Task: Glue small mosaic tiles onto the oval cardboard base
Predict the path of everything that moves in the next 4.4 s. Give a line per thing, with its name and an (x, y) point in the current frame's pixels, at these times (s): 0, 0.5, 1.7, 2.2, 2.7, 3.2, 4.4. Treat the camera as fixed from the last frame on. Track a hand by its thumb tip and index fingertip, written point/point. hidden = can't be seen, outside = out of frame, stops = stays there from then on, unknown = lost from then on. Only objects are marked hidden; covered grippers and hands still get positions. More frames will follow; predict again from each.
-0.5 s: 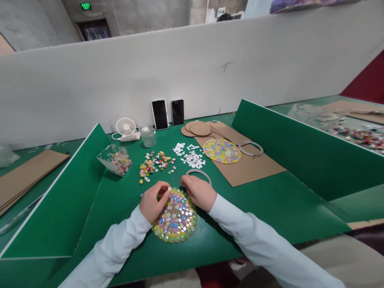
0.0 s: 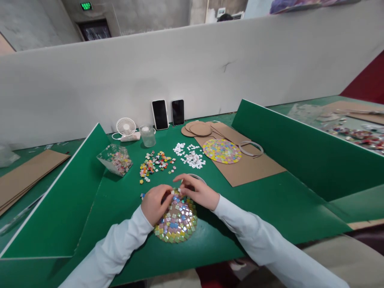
small iridescent mosaic tile: (173, 192) (176, 197) (169, 188) (173, 193) (173, 193) (173, 190) (159, 182)
left hand: (172, 194)/(173, 192) (177, 198)/(177, 197) (167, 187)/(171, 186) (176, 194)/(173, 197) (172, 193)/(171, 201) (173, 188)/(169, 197) (160, 177)/(161, 183)
right hand: (181, 190)/(174, 183) (180, 197)/(169, 182) (177, 188)/(178, 193) (177, 191)/(174, 194) (176, 194)/(174, 198) (176, 191)/(174, 195) (183, 186)/(176, 187)

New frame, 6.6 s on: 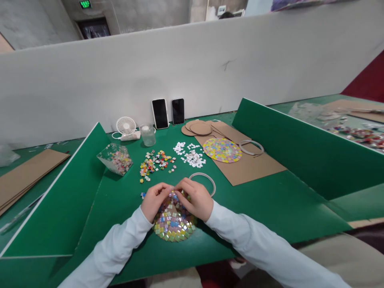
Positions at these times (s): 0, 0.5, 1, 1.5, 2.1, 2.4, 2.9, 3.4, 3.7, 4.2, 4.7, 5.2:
right hand: (177, 191)/(175, 193) (177, 192)/(175, 194) (176, 192)/(174, 194) (177, 192)/(174, 195) (178, 192)/(176, 195) (182, 186)/(181, 190) (195, 168)/(194, 173) (189, 173)/(185, 174) (177, 186)/(173, 187) (173, 188)/(176, 189) (174, 190)/(176, 191) (179, 180)/(180, 182)

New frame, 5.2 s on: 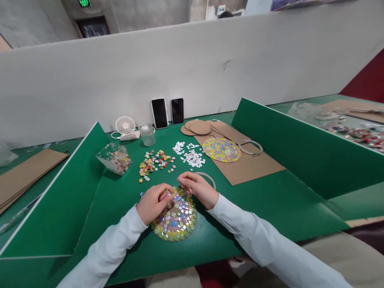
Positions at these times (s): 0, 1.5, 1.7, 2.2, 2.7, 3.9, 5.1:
small iridescent mosaic tile: (174, 194) (175, 209) (175, 209) (173, 205) (173, 209) (171, 208) hidden
left hand: (174, 195)/(173, 196) (176, 209)/(174, 210) (176, 210)/(174, 210) (171, 205)/(174, 212) (164, 208)/(175, 215) (165, 208)/(174, 205) (146, 176)/(147, 174)
right hand: (178, 179)/(179, 181) (178, 181)/(180, 183) (177, 181)/(180, 184) (177, 181)/(180, 184) (179, 180)/(181, 183) (175, 207)/(168, 191) (186, 182)/(180, 180)

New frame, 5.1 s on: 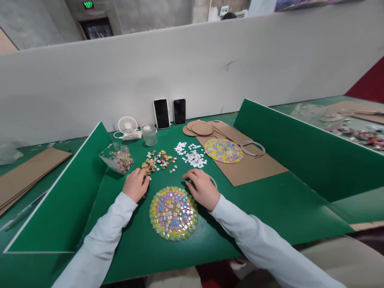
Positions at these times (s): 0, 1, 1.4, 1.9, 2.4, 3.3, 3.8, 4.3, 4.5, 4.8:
left hand: (148, 176)/(149, 173) (144, 173)/(145, 171) (143, 173)/(143, 174) (145, 173)/(141, 175) (144, 172)/(143, 174) (141, 168)/(143, 171) (144, 170)/(140, 173) (142, 168)/(142, 172) (140, 167)/(142, 173) (144, 169)/(140, 172)

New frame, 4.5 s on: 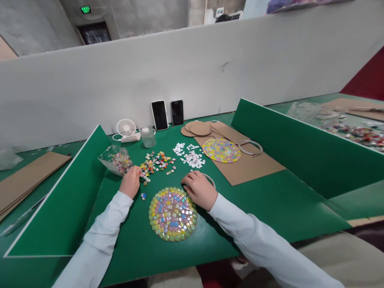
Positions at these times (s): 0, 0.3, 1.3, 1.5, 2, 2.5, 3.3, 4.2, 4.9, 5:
thin white double-sided tape roll: (202, 186) (202, 186) (202, 186) (202, 186) (202, 186) (202, 186) (199, 183) (192, 184) stops
small pale mosaic tile: hidden (143, 171) (141, 169) (141, 168) (149, 172) (152, 175) (162, 184) (174, 190) stops
left hand: (139, 169)/(141, 175) (143, 171)/(139, 173) (141, 164)/(144, 171) (140, 163)/(146, 172) (149, 172)/(156, 171) (154, 173)/(153, 177) (163, 182)/(163, 182) (171, 192)/(173, 192) (174, 194)/(175, 195) (175, 194)/(175, 194)
right hand: (185, 185)/(182, 184) (185, 186)/(182, 185) (185, 185)/(182, 185) (185, 185)/(182, 185) (186, 184)/(182, 179) (189, 187)/(186, 184) (183, 185)/(177, 181) (176, 189)/(173, 192) (177, 190)/(176, 195) (177, 191)/(176, 195)

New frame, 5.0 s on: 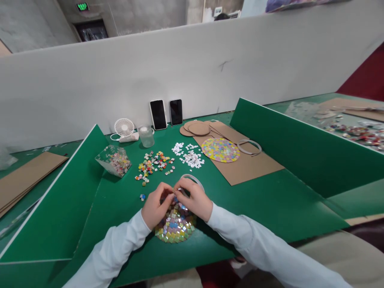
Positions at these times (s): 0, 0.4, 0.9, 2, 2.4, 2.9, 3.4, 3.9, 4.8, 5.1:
small pale mosaic tile: (174, 191) (172, 190) (173, 191) (173, 190) (173, 190) (175, 192) (173, 191) (159, 181) (173, 190) (163, 181)
left hand: (174, 195)/(174, 195) (173, 192)/(171, 192) (172, 193)/(173, 194) (173, 191)/(169, 190) (175, 191)/(169, 191) (177, 194)/(172, 194) (174, 191)/(170, 191) (162, 181)/(159, 181) (175, 193)/(171, 192) (164, 182)/(162, 182)

